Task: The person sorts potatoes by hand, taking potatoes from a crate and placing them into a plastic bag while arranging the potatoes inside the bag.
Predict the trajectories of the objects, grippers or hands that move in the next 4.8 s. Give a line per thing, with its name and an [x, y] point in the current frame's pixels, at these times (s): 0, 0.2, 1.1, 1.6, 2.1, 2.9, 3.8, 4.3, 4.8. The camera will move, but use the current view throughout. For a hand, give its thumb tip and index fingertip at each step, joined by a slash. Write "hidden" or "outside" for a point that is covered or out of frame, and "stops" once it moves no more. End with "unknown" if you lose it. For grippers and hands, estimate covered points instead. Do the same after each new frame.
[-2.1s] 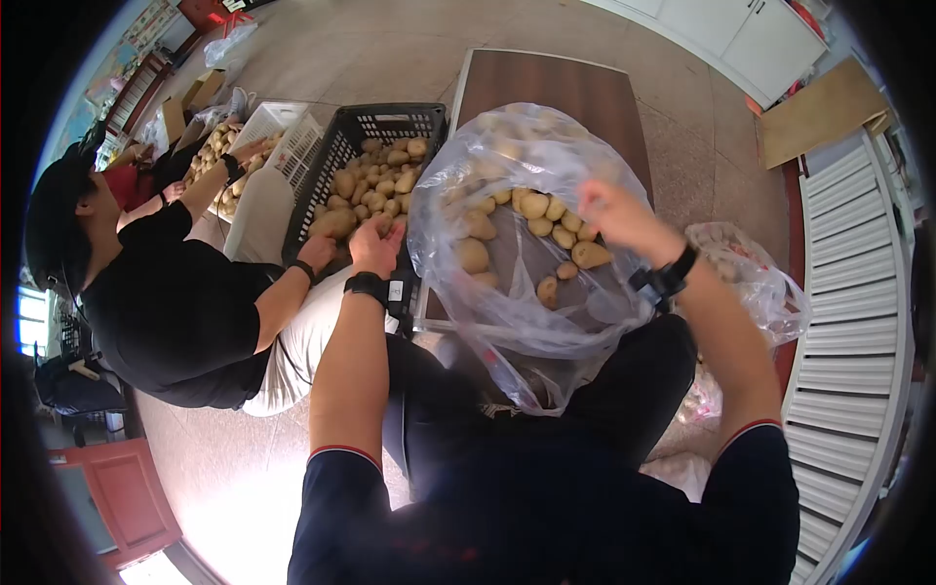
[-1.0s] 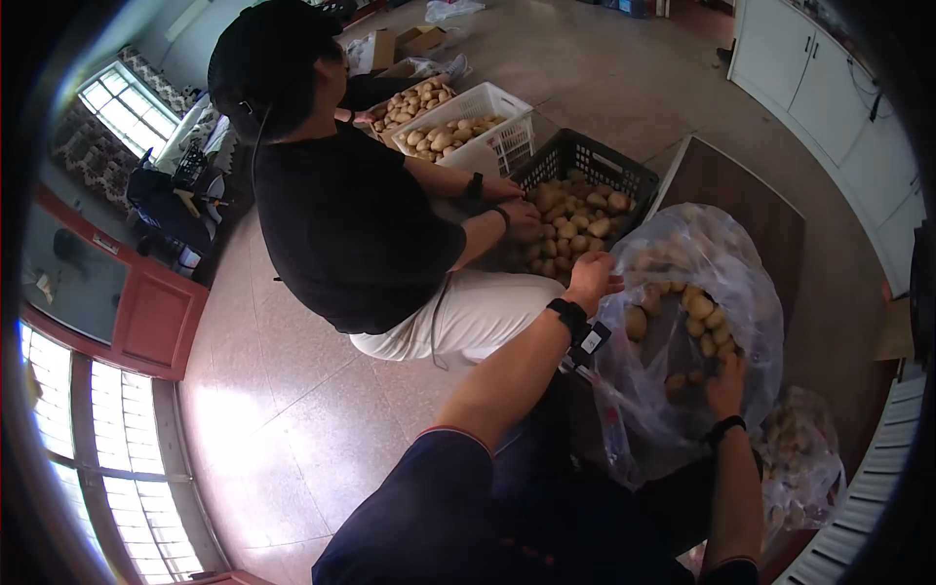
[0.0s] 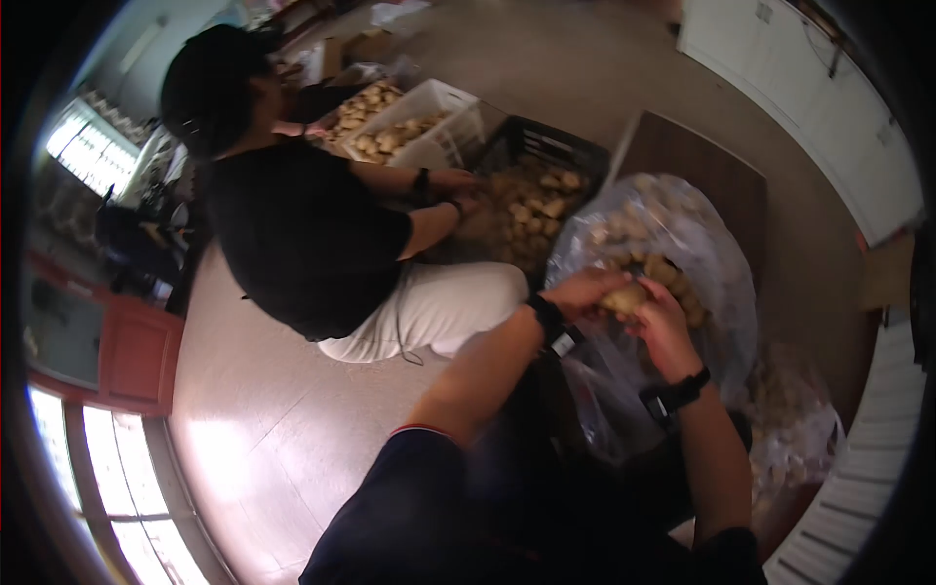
large tapered potato: [624, 300] [619, 279] [532, 232] [525, 234] hidden hidden hidden hidden hidden
small brown potato: hidden hidden hidden [647, 344] [639, 326] [630, 307] [595, 250] [540, 229] [524, 234]
left hand: [627, 272]/[627, 292] [617, 255]/[622, 272] [517, 223]/[533, 232] [519, 233]/[527, 236] [576, 240]/[579, 243] [635, 303]/[632, 299] [585, 236]/[588, 241] [532, 225]/[530, 221] [518, 232]/[516, 225]
right hand: [640, 306]/[635, 280] [649, 296]/[648, 280] [638, 363]/[648, 348] [656, 342]/[658, 334] [650, 333]/[648, 317] [644, 297]/[631, 315] [672, 316]/[683, 307] [682, 316]/[699, 299] [666, 300]/[677, 278]

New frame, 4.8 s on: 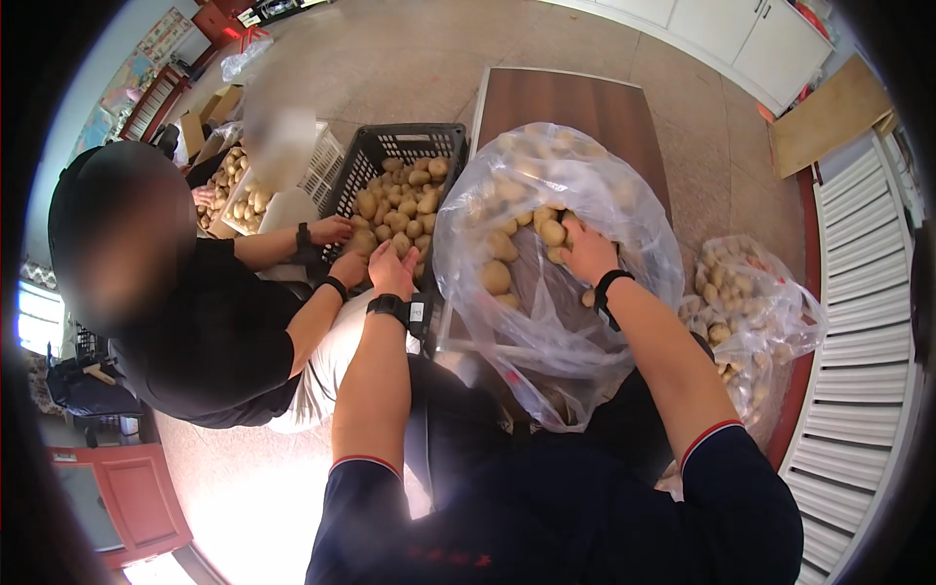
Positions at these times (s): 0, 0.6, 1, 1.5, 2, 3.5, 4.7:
small oval potato: hidden [576, 270] [552, 274] [503, 273] [428, 240] hidden hidden
rounded yellow potato: hidden [542, 272] [542, 272] [542, 272] [542, 272] [530, 273] [505, 282]
left hand: [392, 245]/[389, 238] [403, 250]/[400, 241] [438, 240]/[440, 235] [499, 259]/[507, 263] [418, 234]/[423, 230] [474, 247]/[477, 251] [507, 255]/[513, 269]
right hand: [565, 252]/[570, 225] [570, 297]/[560, 273] [549, 288]/[550, 258] [505, 270]/[509, 276] [556, 299]/[558, 277] [532, 318]/[527, 298] [510, 262]/[507, 290]

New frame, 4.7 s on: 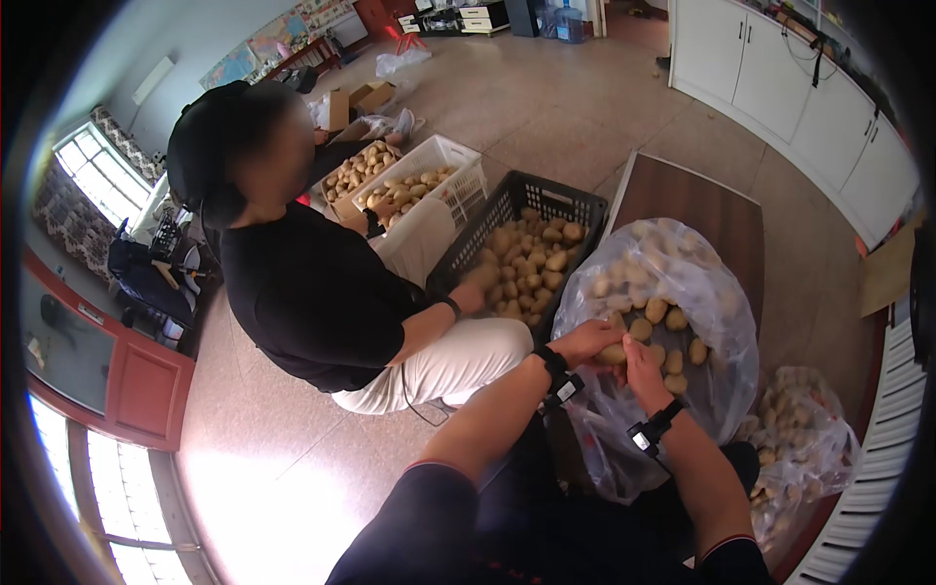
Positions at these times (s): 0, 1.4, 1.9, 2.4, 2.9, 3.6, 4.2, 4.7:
plump oval potato: hidden [635, 367] [637, 386] [644, 360] [598, 343] [540, 298] [532, 304] hidden
oval tan potato: hidden [653, 355] [653, 355] hidden hidden [654, 353] [649, 362] [645, 372]
left hand: [627, 330]/[625, 343] [544, 291]/[530, 283] [544, 292]/[547, 294] [566, 295]/[570, 301] [606, 318]/[611, 325] [535, 295]/[534, 288] [520, 295]/[522, 297] [539, 300]/[542, 299]
right hand: [628, 336]/[616, 359] [628, 391]/[623, 370] [635, 399]/[637, 375] [650, 363]/[646, 352] [612, 335]/[602, 344] [649, 374]/[659, 351] [646, 373]/[650, 358] [644, 381]/[650, 365]

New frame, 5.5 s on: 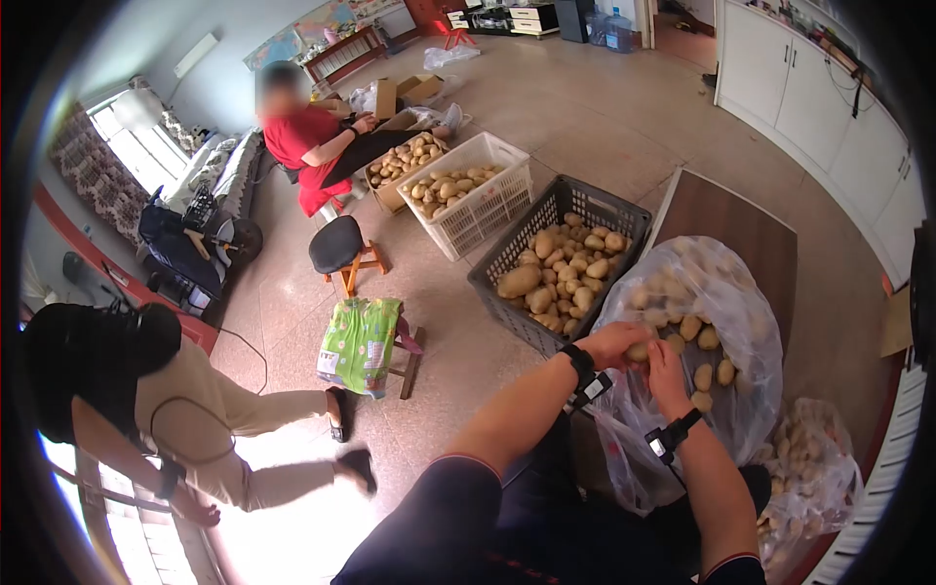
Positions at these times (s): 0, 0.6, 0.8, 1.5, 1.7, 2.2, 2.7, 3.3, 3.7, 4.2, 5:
oval tan potato: [638, 351] [589, 304] [572, 305] [566, 297] [566, 301] hidden hidden hidden hidden hidden hidden
oblong tan potato: [702, 376] [704, 373] [700, 375] [683, 379] [681, 380] [670, 390] [643, 358] [612, 307] [569, 300] [564, 305] hidden
left hand: [648, 332]/[649, 343] [593, 312]/[590, 301] [568, 294]/[572, 291] [561, 300]/[557, 287] [563, 296]/[564, 293] [606, 306]/[605, 305] [651, 340]/[650, 346] [609, 299]/[615, 301] [573, 304]/[569, 298] [574, 321]/[559, 319] [596, 306]/[599, 308]
right hand: [651, 343]/[645, 346] [699, 388]/[714, 371] [694, 392]/[708, 372] [683, 394]/[681, 379] [683, 396]/[683, 378] [672, 400]/[672, 383] [650, 361]/[649, 346] [691, 398]/[700, 382] [692, 411]/[700, 390] [693, 416]/[699, 395] [692, 386]/[699, 377]

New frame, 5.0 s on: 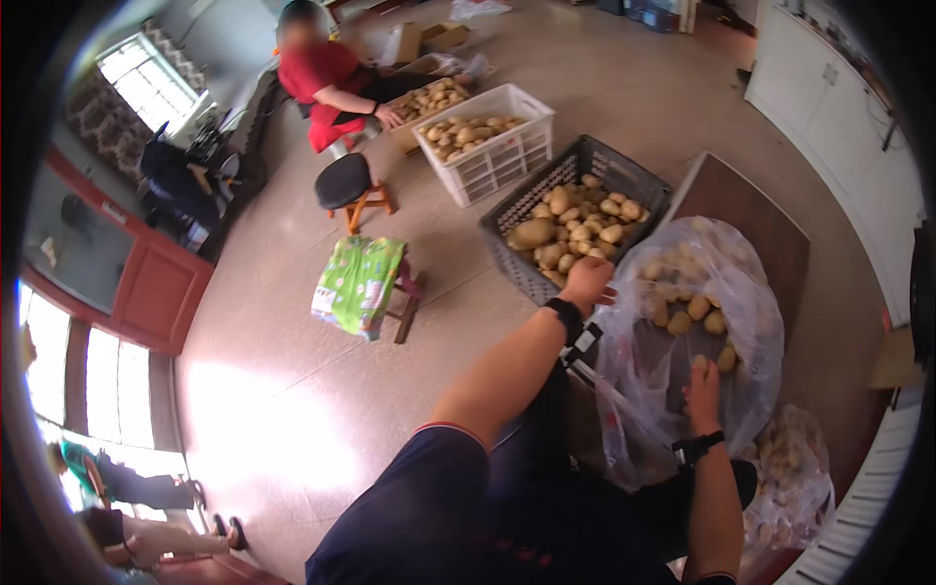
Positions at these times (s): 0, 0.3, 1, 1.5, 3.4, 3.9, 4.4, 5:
large clear plastic bag of potatoes: [689, 342] [689, 342] [689, 342] [689, 342] [688, 348] [688, 346] [685, 352] [676, 359]
oval yellow potato: [699, 366] [673, 335] [631, 283] [584, 262] hidden hidden hidden hidden
left hand: [612, 267]/[614, 270] [636, 280]/[636, 288] [629, 289]/[632, 282] [580, 251]/[580, 253] [568, 278]/[569, 272] [601, 262]/[597, 259] [611, 266]/[610, 267] [622, 273]/[621, 276]
right hand: [696, 367]/[703, 359] [681, 327]/[670, 334] [673, 350]/[678, 348] [682, 408]/[693, 394] [681, 386]/[684, 383] [662, 389]/[663, 403] [653, 401]/[649, 410] [633, 419]/[634, 426]

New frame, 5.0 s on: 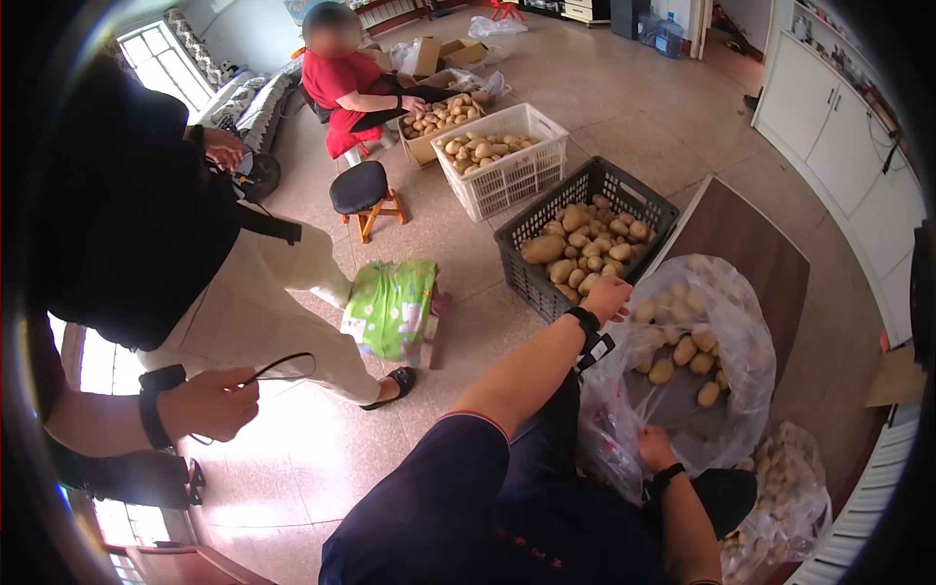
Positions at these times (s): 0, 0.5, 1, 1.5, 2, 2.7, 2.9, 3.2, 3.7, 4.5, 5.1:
long yellow potato: hidden hidden hidden hidden hidden [686, 355] [684, 354] [686, 344] [658, 325] [593, 267] [584, 265]
left hand: [631, 287]/[630, 290] [639, 292]/[638, 297] [652, 300]/[649, 304] [667, 313]/[663, 321] [666, 346]/[659, 346] [663, 314]/[660, 315] [659, 309]/[655, 314] [662, 301]/[658, 309] [668, 298]/[667, 314] [596, 274]/[589, 262] [579, 257]/[583, 258]
right hand: [637, 429]/[637, 436] [644, 418]/[651, 427] [724, 302]/[724, 314] [724, 294]/[726, 309] [716, 344]/[720, 337] [703, 343]/[703, 328] [699, 350]/[701, 330] [688, 344]/[688, 333] [680, 328]/[672, 340] [690, 385]/[709, 357] [691, 383]/[704, 363]

